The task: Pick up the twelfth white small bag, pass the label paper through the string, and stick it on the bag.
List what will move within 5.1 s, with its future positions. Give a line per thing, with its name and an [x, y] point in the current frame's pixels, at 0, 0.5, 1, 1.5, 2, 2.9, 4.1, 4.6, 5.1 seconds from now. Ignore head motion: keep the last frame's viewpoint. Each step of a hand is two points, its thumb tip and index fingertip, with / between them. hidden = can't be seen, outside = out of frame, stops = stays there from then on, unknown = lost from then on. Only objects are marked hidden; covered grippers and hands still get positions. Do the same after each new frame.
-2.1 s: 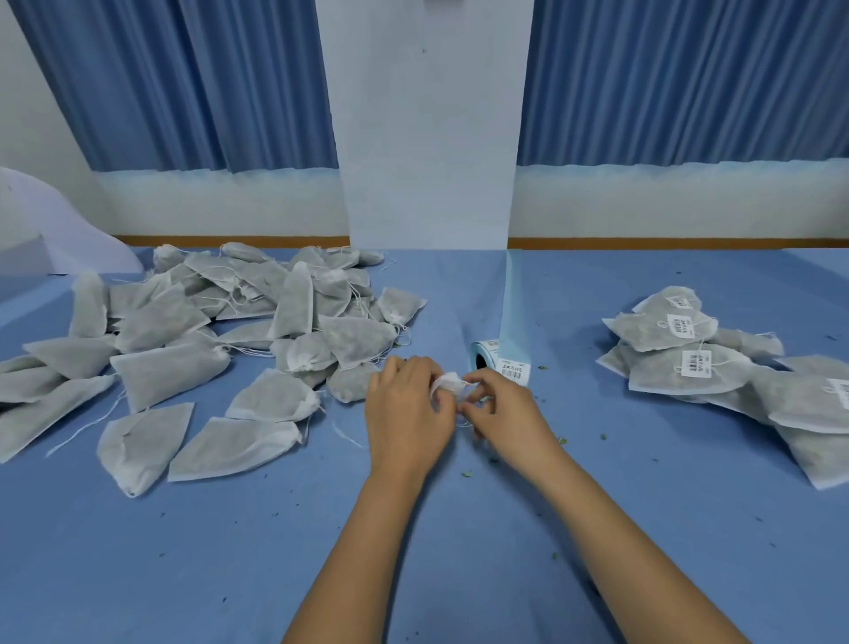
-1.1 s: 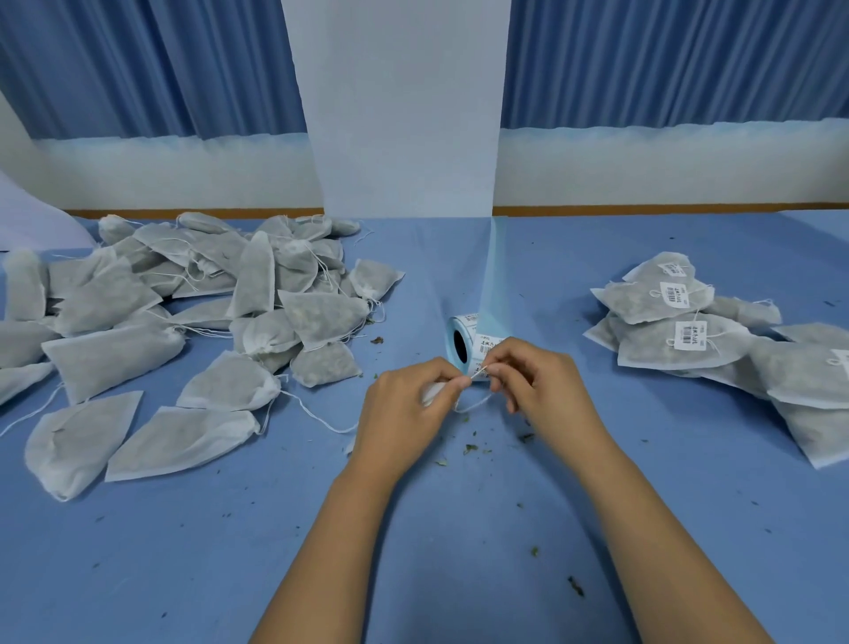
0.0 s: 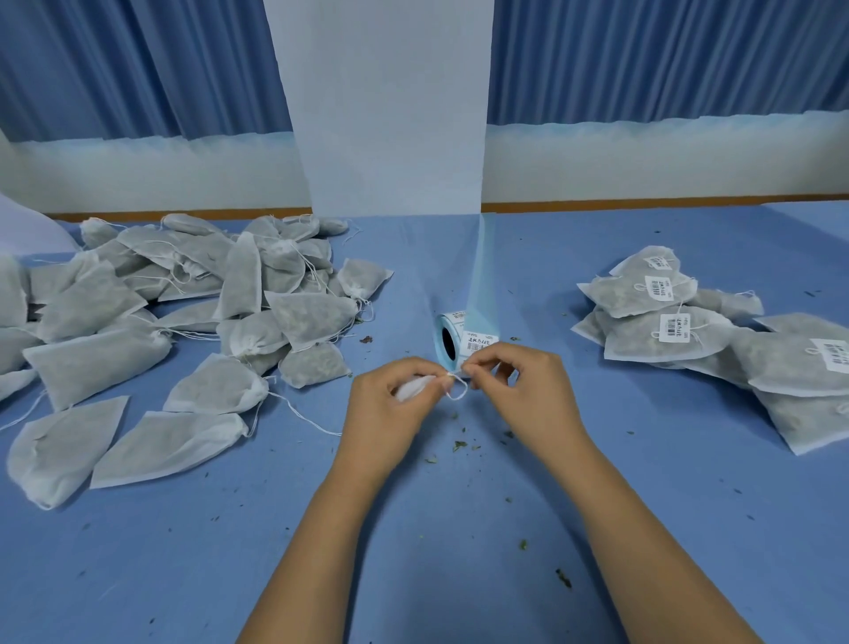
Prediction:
small white drawstring bag: [406, 396] [403, 399] [408, 407] [396, 407] [441, 448] [437, 384] [461, 354] [416, 358] [429, 390]
roll of barcode labels on blue backing: [466, 341] [466, 341] [466, 341] [466, 341] [466, 341] [466, 341] [468, 337] [462, 358] [465, 338]
white barcode label: hidden hidden hidden hidden hidden hidden [472, 364] [433, 341] [450, 363]
left hand: [449, 379]/[454, 387] [431, 369]/[438, 376] [436, 371]/[449, 383] [436, 364]/[437, 382] [461, 421]/[452, 423] [445, 370]/[456, 370] [475, 361]/[478, 331] [417, 332]/[429, 331] [438, 347]/[444, 356]
right hand: [467, 367]/[463, 374] [464, 357]/[461, 370] [449, 378]/[455, 388] [520, 339]/[513, 347] [546, 316]/[539, 322] [443, 386]/[445, 392] [484, 361]/[478, 365] [483, 373]/[477, 378] [497, 333]/[498, 346]

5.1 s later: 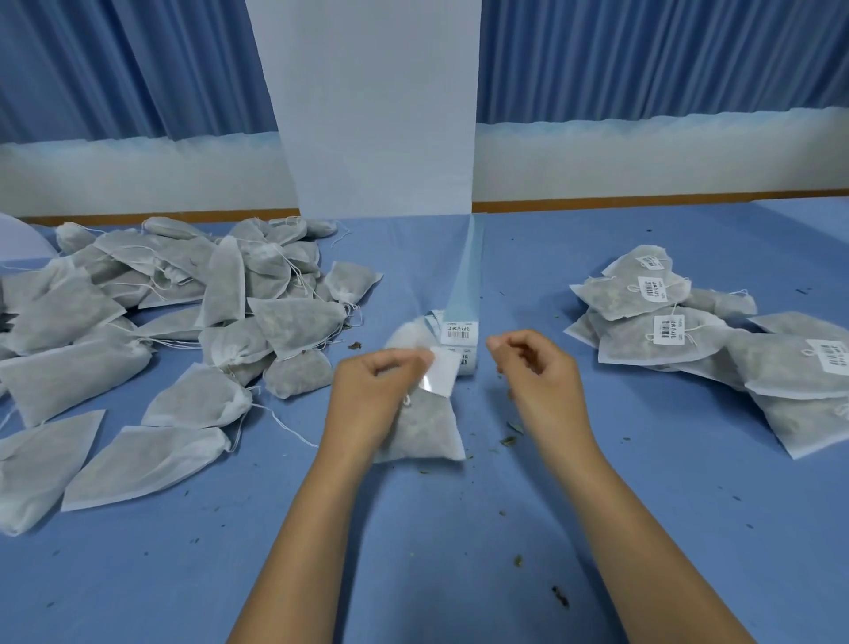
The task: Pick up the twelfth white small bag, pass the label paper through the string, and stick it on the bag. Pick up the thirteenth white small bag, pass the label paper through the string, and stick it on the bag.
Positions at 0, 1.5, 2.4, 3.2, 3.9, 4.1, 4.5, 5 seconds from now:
small white drawstring bag: [419, 398] [445, 392] [632, 373] [735, 312] stops
small white drawstring bag: [297, 373] [297, 373] [297, 373] [297, 373] [329, 362] [373, 363] [362, 368] [395, 388]
white barcode label: [440, 370] [442, 374] [635, 357] [745, 300] stops
left hand: [427, 354]/[434, 365] [449, 383]/[455, 336] [639, 360]/[629, 378] [538, 364]/[554, 361] [352, 360]/[307, 351] [338, 331]/[350, 326] [299, 340]/[303, 337] [440, 358]/[446, 354]
right hand: [488, 340]/[489, 353] [479, 367]/[472, 358] [663, 391]/[656, 390] [512, 374]/[501, 368] [405, 409]/[403, 389] [389, 406]/[411, 344] [402, 390]/[402, 377] [431, 381]/[438, 398]

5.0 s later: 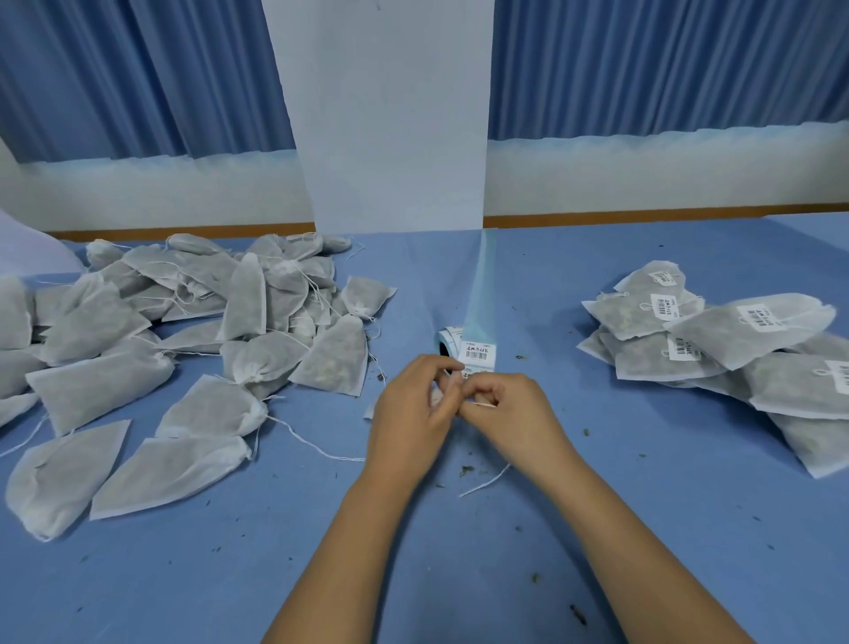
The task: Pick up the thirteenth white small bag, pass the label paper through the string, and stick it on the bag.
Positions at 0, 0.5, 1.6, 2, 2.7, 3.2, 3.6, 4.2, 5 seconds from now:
small white drawstring bag: [411, 402] [401, 414] [423, 419] [421, 414] [424, 421] [407, 413] [432, 404] [429, 414] [440, 407]
left hand: [456, 373]/[461, 369] [441, 379]/[442, 394] [470, 394]/[476, 402] [449, 377]/[460, 381] [448, 378]/[461, 385] [443, 386]/[447, 386] [456, 383]/[432, 402] [423, 364]/[433, 376] [446, 379]/[438, 374]
right hand: [447, 395]/[454, 412] [505, 362]/[504, 376] [475, 372]/[475, 383] [451, 398]/[453, 412] [458, 381]/[461, 385] [514, 361]/[504, 367] [544, 322]/[539, 326] [434, 408]/[430, 412] [449, 398]/[448, 401]

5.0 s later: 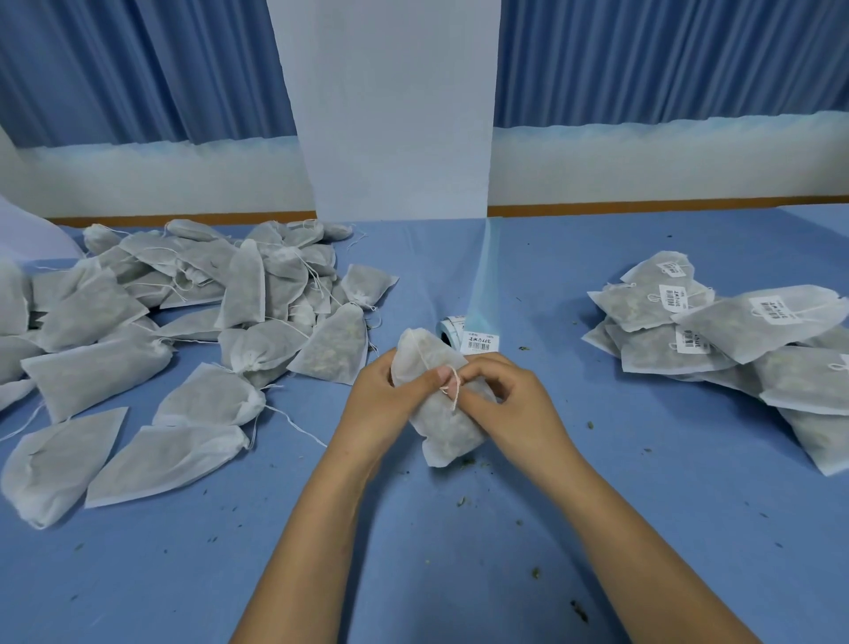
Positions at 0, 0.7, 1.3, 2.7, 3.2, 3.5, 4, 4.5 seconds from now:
small white drawstring bag: [440, 398] [441, 406] [440, 387] [435, 379] [379, 387] [397, 378] [442, 402] [445, 408]
roll of barcode labels on blue backing: [470, 344] [470, 344] [470, 344] [467, 341] [466, 345] [452, 324] stops
white barcode label: hidden hidden hidden [455, 353] [373, 334] [415, 352] [476, 376] [479, 373]
left hand: [447, 369]/[439, 364] [444, 371]/[441, 363] [425, 352]/[399, 333] [459, 365]/[465, 358] [348, 328]/[359, 328] [397, 341]/[408, 344] [430, 340]/[450, 341] [450, 356]/[453, 353]
right hand: [450, 390]/[449, 392] [446, 396]/[444, 397] [452, 387]/[446, 389] [470, 366]/[465, 372] [486, 369]/[484, 380] [491, 349]/[499, 311] [483, 355]/[482, 361] [488, 351]/[487, 361]

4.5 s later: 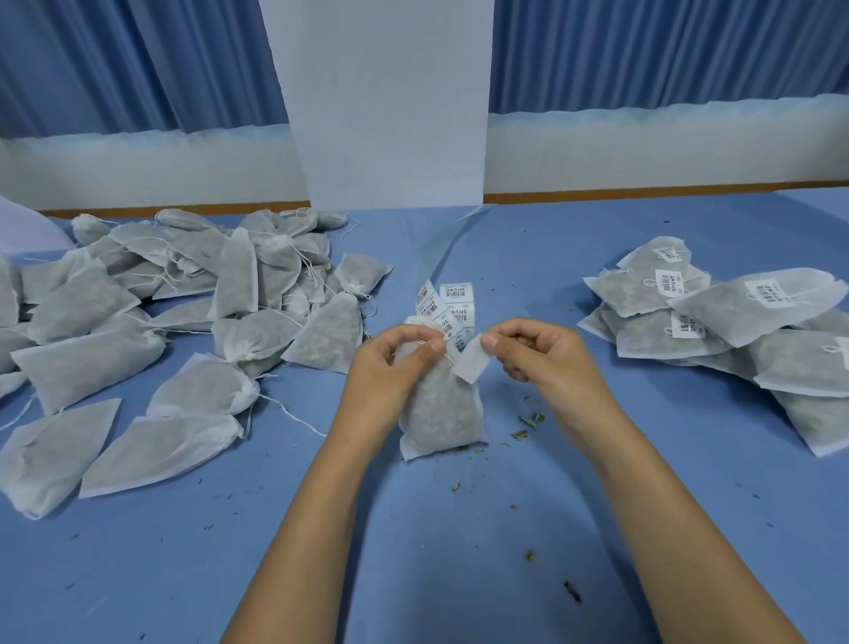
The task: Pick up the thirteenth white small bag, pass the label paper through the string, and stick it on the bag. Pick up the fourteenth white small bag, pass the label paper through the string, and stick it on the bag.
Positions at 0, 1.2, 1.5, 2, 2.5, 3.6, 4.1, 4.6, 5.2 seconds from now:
small white drawstring bag: [439, 394] [442, 391] [436, 390] [446, 390] [449, 390] [576, 384] [714, 274] stops
small white drawstring bag: [325, 333] [325, 333] [325, 333] [325, 333] [325, 333] [325, 333] [325, 333] [325, 333] [378, 326]
white barcode label: [472, 359] [466, 342] [460, 352] [436, 350] [449, 365] [607, 354] hidden hidden hidden
left hand: [444, 342]/[446, 339] [420, 336]/[447, 316] [424, 333]/[441, 310] [448, 378]/[456, 318] [454, 394]/[465, 322] [607, 361]/[581, 329] [666, 315]/[648, 294] [530, 339]/[547, 331] [360, 354]/[356, 344]
right hand: [481, 336]/[480, 347] [495, 322]/[443, 334] [475, 329]/[444, 395] [454, 355]/[456, 340] [464, 368]/[460, 343] [618, 363]/[612, 369] [704, 339]/[688, 338] [519, 347]/[512, 338] [435, 353]/[435, 319]

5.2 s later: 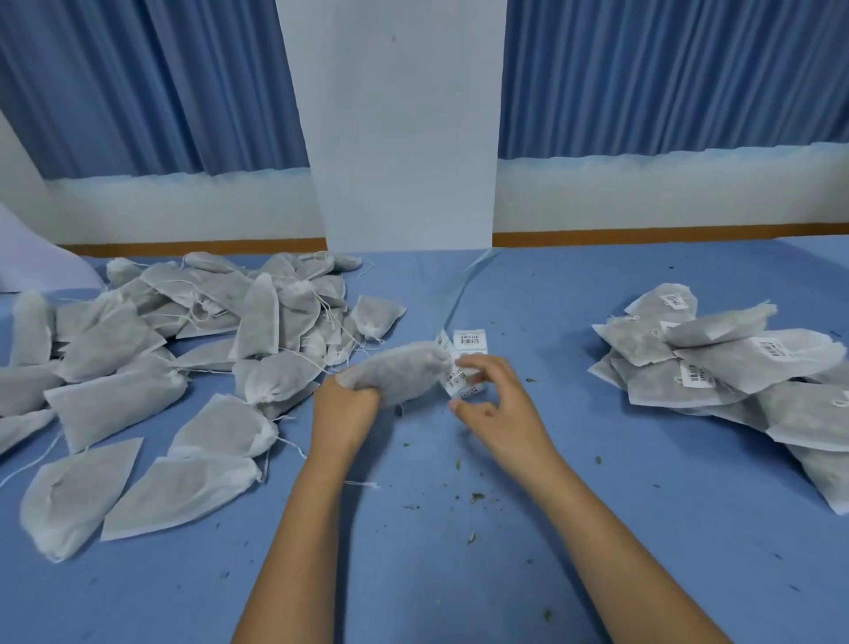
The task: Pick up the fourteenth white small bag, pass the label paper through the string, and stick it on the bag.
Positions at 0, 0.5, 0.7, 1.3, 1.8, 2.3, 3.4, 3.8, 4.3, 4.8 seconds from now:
small white drawstring bag: [394, 372] [392, 379] [437, 413] [428, 438] [426, 437] [428, 425] [437, 435] [432, 433] [424, 416] [435, 389]
left hand: [376, 399]/[373, 388] [357, 381]/[331, 348] [455, 392]/[461, 400] [454, 377]/[459, 381] [474, 409]/[480, 408] [454, 373]/[458, 374] [467, 377]/[475, 377] [468, 381]/[468, 370] [410, 359]/[424, 344] [394, 338]/[383, 330]
right hand: [450, 400]/[451, 368] [481, 378]/[468, 397] [471, 386]/[463, 408] [499, 371]/[488, 386] [485, 381]/[476, 392] [460, 393]/[457, 403] [470, 380]/[467, 376] [520, 361]/[512, 366] [502, 363]/[494, 365] [454, 393]/[449, 401]

